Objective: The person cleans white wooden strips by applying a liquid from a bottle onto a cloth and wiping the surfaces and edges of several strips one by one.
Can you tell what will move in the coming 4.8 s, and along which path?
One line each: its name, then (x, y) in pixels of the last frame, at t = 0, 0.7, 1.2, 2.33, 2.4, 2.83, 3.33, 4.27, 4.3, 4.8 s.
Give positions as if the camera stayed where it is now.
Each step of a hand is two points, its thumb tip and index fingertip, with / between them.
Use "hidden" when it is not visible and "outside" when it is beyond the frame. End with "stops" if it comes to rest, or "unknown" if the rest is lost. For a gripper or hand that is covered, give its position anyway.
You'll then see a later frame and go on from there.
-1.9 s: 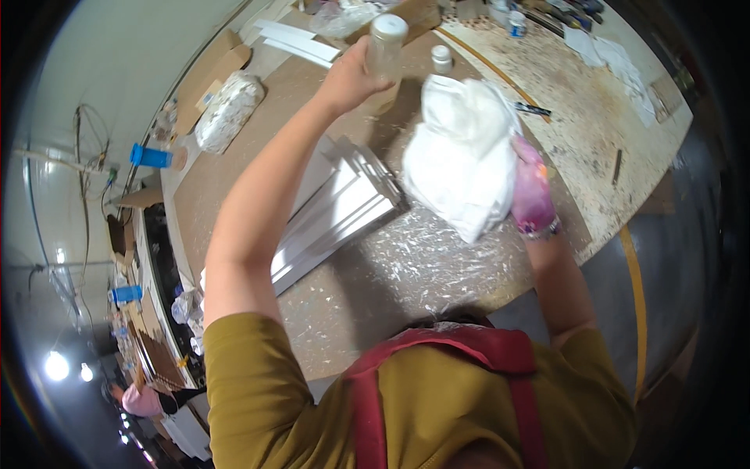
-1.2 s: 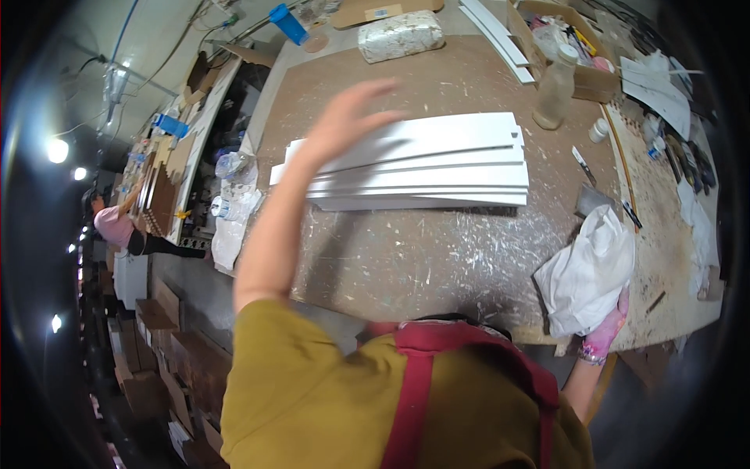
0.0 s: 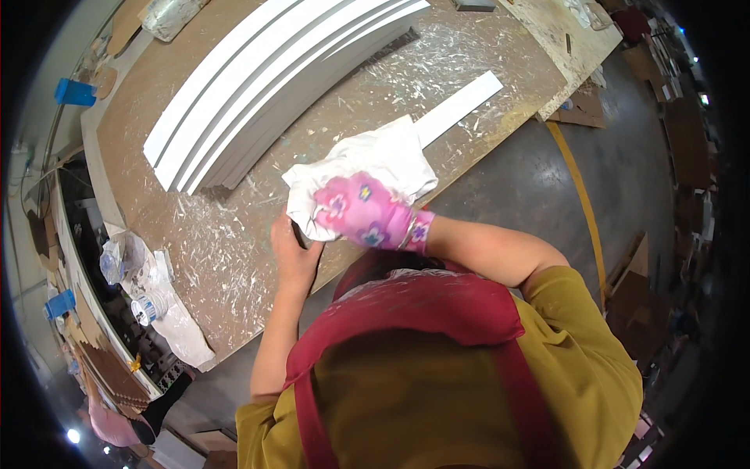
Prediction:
white wiping cloth: (361, 172) (462, 100) (351, 185) (501, 75) (461, 85) (488, 80) (341, 211) (434, 91) (459, 81) (488, 52)
white wooden strip: (420, 131) (390, 162) (395, 152) (406, 150) (399, 151) (403, 146) (405, 144) (381, 163) (384, 160) (392, 146)
left hand: (323, 232)/(292, 202) (328, 231)/(294, 198) (329, 225)/(283, 193) (316, 234)/(277, 201) (313, 236)/(275, 203) (317, 232)/(275, 203) (313, 235)/(330, 232) (312, 233)/(333, 234) (313, 232)/(333, 233) (313, 236)/(326, 230)
right hand: (340, 225)/(320, 206) (452, 107)/(441, 92) (345, 209)/(328, 201) (496, 87)/(487, 70) (463, 108)/(445, 94) (471, 101)/(469, 87) (367, 218)/(351, 207) (421, 124)/(410, 111) (446, 88)/(435, 74) (470, 63)/(465, 52)

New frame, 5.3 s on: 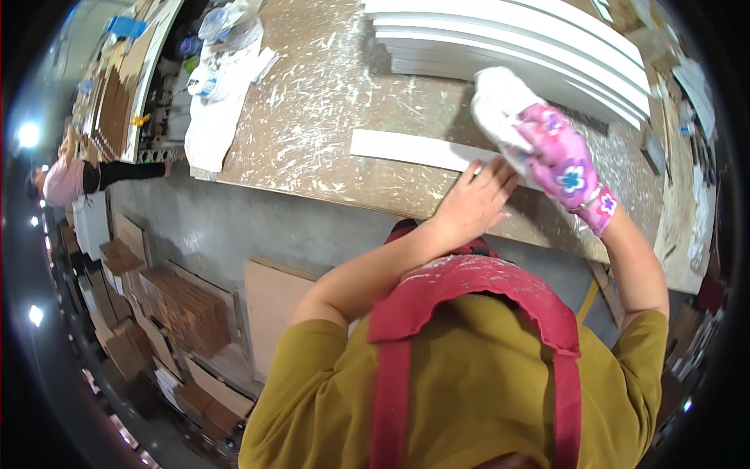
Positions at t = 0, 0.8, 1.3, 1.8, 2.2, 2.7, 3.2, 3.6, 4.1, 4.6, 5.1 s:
white wiping cloth: (506, 111) (379, 109) (375, 111) (419, 126) (419, 132) (465, 149) (455, 154) (615, 261) (609, 249) (617, 212) (621, 230)
white wooden strip: (463, 159) (491, 164) (478, 163) (456, 153) (456, 153) (461, 153) (486, 156) (494, 161) (489, 200) (516, 207) (516, 207)
left hand: (503, 216)/(513, 177) (512, 219)/(522, 192) (480, 219)/(492, 198) (372, 164)/(365, 112) (374, 158)/(364, 107) (369, 162)/(360, 110) (357, 160)/(344, 110) (366, 165)/(371, 120) (431, 204)/(452, 172) outside outside
right hand: (533, 159)/(517, 126) (366, 143)/(355, 130) (389, 137)/(372, 112) (404, 162)/(390, 142) (384, 175)/(378, 163) (439, 184)/(431, 169) (413, 169)/(416, 164) (633, 238)/(638, 232) (627, 245)/(629, 238) (636, 203)/(637, 188) (644, 239)/(648, 228)

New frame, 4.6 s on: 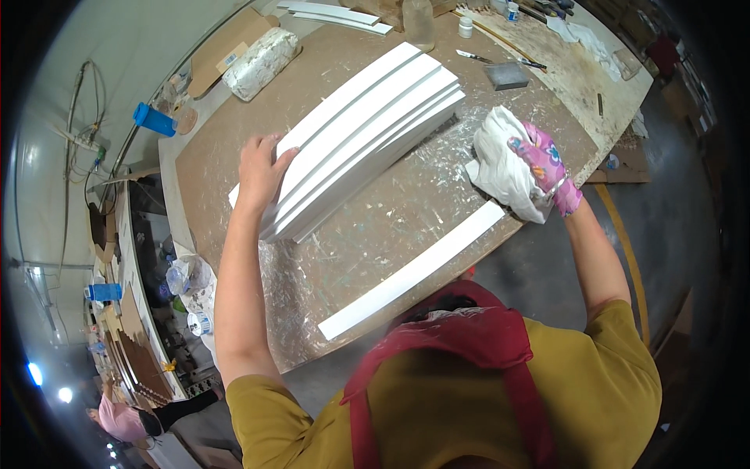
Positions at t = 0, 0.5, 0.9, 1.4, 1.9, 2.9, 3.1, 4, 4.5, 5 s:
white wiping cloth: (507, 164) (531, 164) (552, 159) (555, 176) (511, 145) (484, 144) (449, 165) (351, 240) (429, 147) (374, 209)
white wooden strip: (417, 270) (417, 270) (417, 270) (443, 245) (439, 246) (447, 246) (429, 260) stops
white wooden strip: (309, 117) (309, 78) (415, 214) (408, 216) (408, 216) (408, 216) (408, 216) (425, 205) (400, 211) (394, 212)
left hand: (293, 153)/(280, 137) (273, 160)/(257, 139) (393, 255)/(379, 228) (409, 286)/(409, 266) (421, 280)/(417, 250) (389, 300)/(384, 273) (404, 272)/(379, 246) (339, 279)/(316, 248) (319, 278)/(324, 271) (316, 288)/(323, 278)
right hand: (511, 140)/(503, 128) (551, 143)/(548, 131) (565, 139)/(566, 125) (576, 164)/(576, 147) (499, 165)/(499, 150) (494, 155)/(480, 138) (478, 176)/(452, 172) (362, 269)/(346, 273) (435, 141)/(422, 129) (386, 229)/(374, 229)

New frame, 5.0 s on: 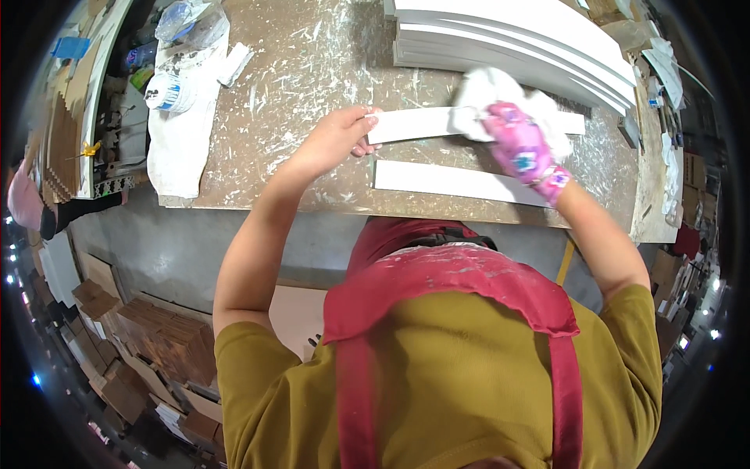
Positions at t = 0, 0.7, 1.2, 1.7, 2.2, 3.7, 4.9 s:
white wiping cloth: (504, 108) (461, 109) (493, 102) (436, 110) (474, 107) (602, 165) (478, 116)
white wooden strip: (480, 121) (488, 126) (488, 123) (495, 125) (491, 124) (491, 126) (490, 131)
left hand: (374, 125)/(381, 120) (373, 146)/(387, 104) (380, 154)/(384, 106) (387, 153)/(388, 98) (386, 152)/(384, 96) (383, 150)/(382, 98) (537, 201)/(534, 164)
right hand: (496, 133)/(485, 122) (437, 144)/(442, 147) (487, 131)/(475, 106) (405, 153)/(403, 147) (446, 147)/(451, 145) (605, 153)/(606, 140) (454, 159)/(448, 150)

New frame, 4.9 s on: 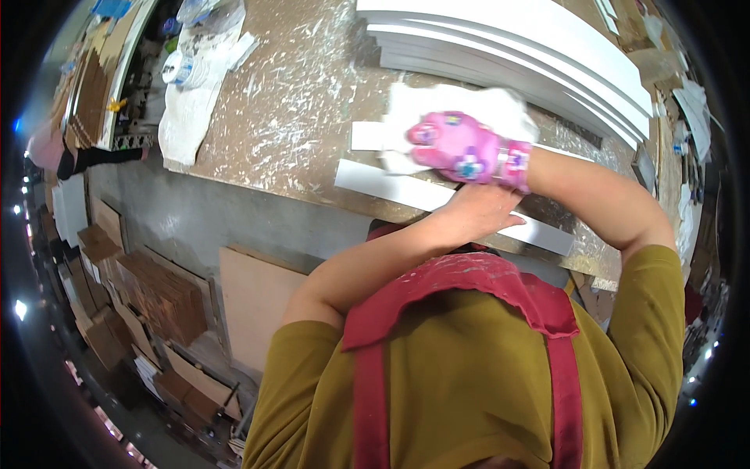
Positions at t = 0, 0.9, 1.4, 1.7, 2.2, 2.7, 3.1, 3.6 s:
clear plastic bottle with white cap: (656, 63) (656, 63) (656, 63) (656, 63) (655, 68) (643, 122) stops
white wiping cloth: (455, 123) (584, 166) (621, 219) (642, 228) (628, 197) (631, 178) stops
left hand: (519, 223)/(522, 183) (520, 224)/(528, 197) (651, 194)/(649, 195) (682, 107)/(671, 78) (652, 79)/(651, 58) (632, 121)/(643, 136) stops
right hand: (424, 165)/(417, 155) (615, 176)/(620, 155) (632, 238)/(620, 208) (646, 243)/(645, 224) (637, 215)/(638, 198) (641, 187)/(639, 170) stops

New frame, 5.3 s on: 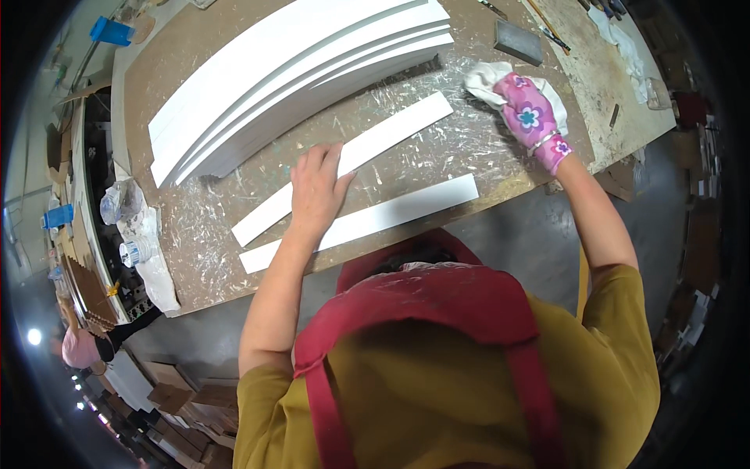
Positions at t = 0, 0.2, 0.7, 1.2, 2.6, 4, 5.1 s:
white wiping cloth: (511, 94) (444, 109) (302, 156) (291, 170) (307, 171) (383, 134) (288, 201)
white wooden strip: (346, 158) (345, 158) (340, 169) (350, 170) (326, 174) (334, 176) (346, 153)
left hand: (349, 177)/(339, 147) (347, 175)/(337, 145) (369, 186)/(371, 165) (373, 171)/(379, 154) (257, 211)/(231, 175) (250, 210)/(268, 220) (250, 199)/(264, 201)
right hand: (480, 100)/(465, 89) (446, 130)/(431, 121) (329, 177)/(296, 176) (300, 205)/(295, 204) (309, 201)/(307, 199) (368, 154)/(360, 144) (277, 235)/(274, 231)

